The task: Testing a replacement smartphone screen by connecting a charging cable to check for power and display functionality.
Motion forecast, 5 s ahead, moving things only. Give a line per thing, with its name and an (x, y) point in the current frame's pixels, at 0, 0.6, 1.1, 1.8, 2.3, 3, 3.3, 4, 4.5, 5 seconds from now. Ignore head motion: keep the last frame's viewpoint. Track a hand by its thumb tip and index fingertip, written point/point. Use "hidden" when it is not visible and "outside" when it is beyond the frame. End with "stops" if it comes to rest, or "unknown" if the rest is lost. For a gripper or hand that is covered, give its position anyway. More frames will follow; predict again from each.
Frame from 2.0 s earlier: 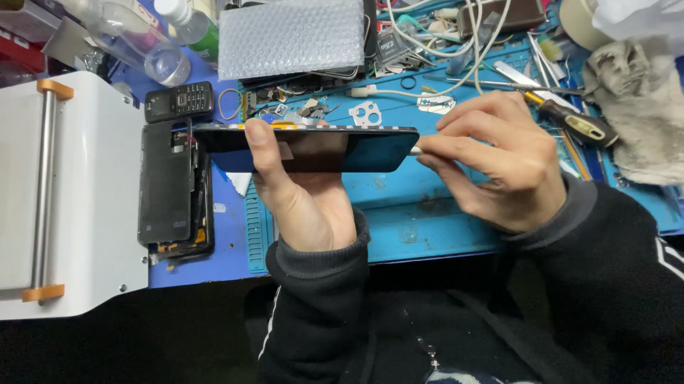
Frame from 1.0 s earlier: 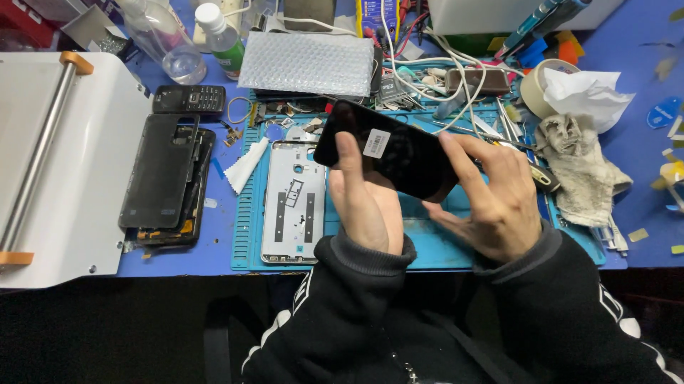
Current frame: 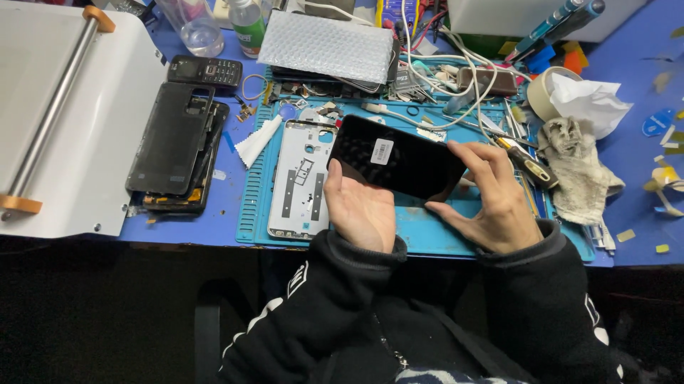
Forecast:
black smartphone with barcode sticker: (398, 159) (397, 157) (397, 156) (402, 154) (403, 155) (399, 153) (400, 153) (403, 154) (412, 161) (413, 158)
left hand: (333, 163)/(350, 128) (331, 163)/(353, 133) (335, 160)/(361, 128) (342, 158)/(365, 127) (339, 159)/(366, 129) (334, 161)/(366, 131) (335, 161)/(365, 129) (342, 162)/(366, 129) (375, 172)/(379, 151) (356, 164)/(378, 136)
right hand: (432, 208)/(452, 143) (434, 207)/(451, 141) (432, 206)/(450, 141) (438, 203)/(455, 138) (437, 204)/(456, 141) (438, 201)/(453, 138) (440, 202)/(455, 138) (443, 200)/(459, 138) (453, 205)/(467, 142) (452, 204)/(471, 140)

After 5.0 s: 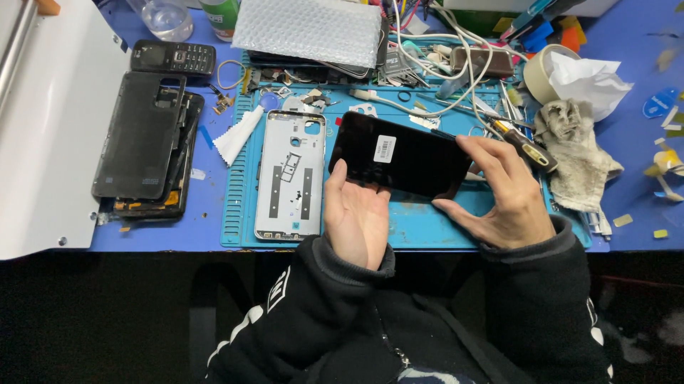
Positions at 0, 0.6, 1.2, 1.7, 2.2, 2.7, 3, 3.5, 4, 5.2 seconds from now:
right hand: (440, 203)/(462, 137) (440, 205)/(464, 137) (441, 204)/(465, 135) (441, 204)/(463, 137) (442, 200)/(470, 135) (446, 194)/(472, 135) stops

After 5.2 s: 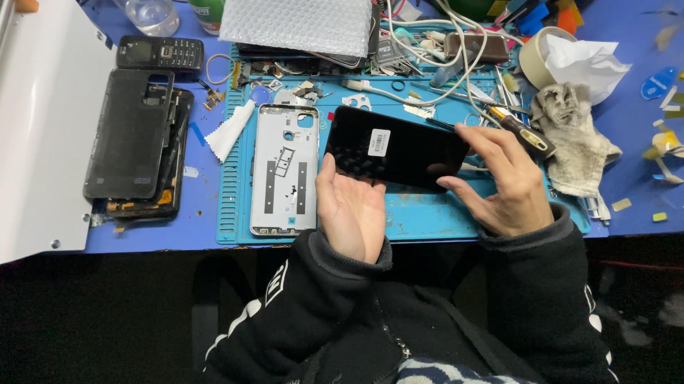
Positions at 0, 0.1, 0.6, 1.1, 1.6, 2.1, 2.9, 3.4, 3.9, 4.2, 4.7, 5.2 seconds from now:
black smartphone with barcode sticker: (395, 148) (396, 148) (396, 148) (397, 148) (397, 148) (398, 148) (402, 148) (403, 151) (401, 152) (403, 153) (406, 152) (406, 158)
slim dark precision screwdriver: hidden hidden hidden hidden hidden hidden (527, 188) (535, 197) (560, 207) (556, 176) hidden hidden
left hand: (326, 157)/(353, 125) (326, 157)/(354, 124) (326, 157)/(353, 126) (328, 157)/(355, 125) (329, 157)/(354, 125) (326, 157)/(354, 124) (319, 154)/(340, 124) (322, 155)/(346, 127) (320, 154)/(342, 124) (323, 155)/(338, 128) (326, 151)/(357, 121) (319, 161)/(351, 130)
right hand: (443, 182)/(461, 127) (442, 182)/(460, 127) (442, 182)/(460, 127) (443, 181)/(461, 126) (444, 182)/(462, 128) (448, 176)/(467, 123) (571, 170)/(577, 165) (510, 186)/(517, 175) (545, 197)/(553, 188) (542, 170)/(547, 164) (492, 176)/(500, 148) (484, 176)/(485, 161)

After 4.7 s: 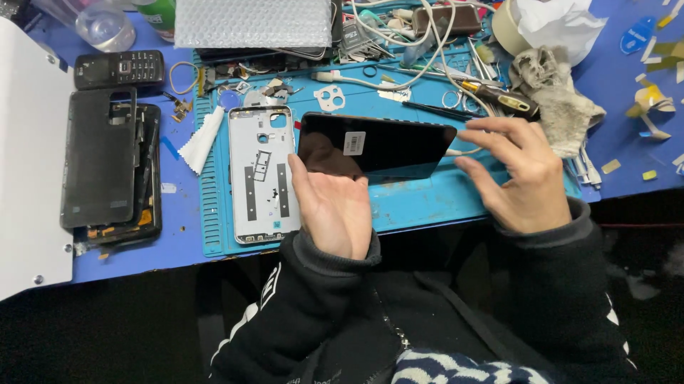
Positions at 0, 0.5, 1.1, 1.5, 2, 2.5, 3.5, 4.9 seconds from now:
black smartphone with barcode sticker: (374, 147) (376, 153) (377, 157) (376, 159) (376, 156) (378, 156) (379, 159) (375, 162)
white charging cable: (455, 153) (453, 151) (453, 152) (453, 152) (453, 149) (449, 153) (447, 147) (441, 153)
left hand: (290, 158)/(323, 122) (288, 167)/(318, 132) (290, 168)/(321, 139) (287, 171)/(315, 142) (290, 170)/(315, 138) (290, 165)/(322, 137) (293, 172)/(325, 135) (290, 176)/(322, 137)
right hand: (462, 160)/(465, 132) (459, 161)/(456, 145) (451, 158)/(455, 145) (453, 160)/(452, 147) (450, 159)/(450, 147) (448, 169)/(454, 153) (448, 166)/(455, 153) (461, 170)/(455, 156)

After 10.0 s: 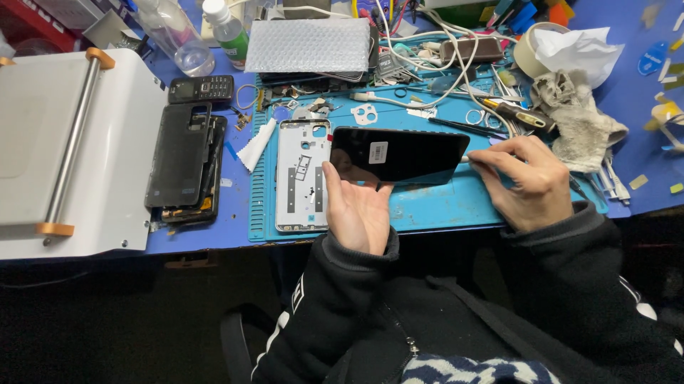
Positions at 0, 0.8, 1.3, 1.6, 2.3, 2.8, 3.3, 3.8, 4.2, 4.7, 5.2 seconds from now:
right hand: (477, 167)/(475, 152) (476, 167)/(475, 152) (476, 168)/(475, 152) (476, 167)/(474, 152) (476, 167)/(475, 152) (477, 166)/(475, 151) (476, 167)/(474, 152) (477, 166)/(475, 152) (476, 166)/(474, 151) (478, 164)/(476, 152) (476, 164)/(476, 126)

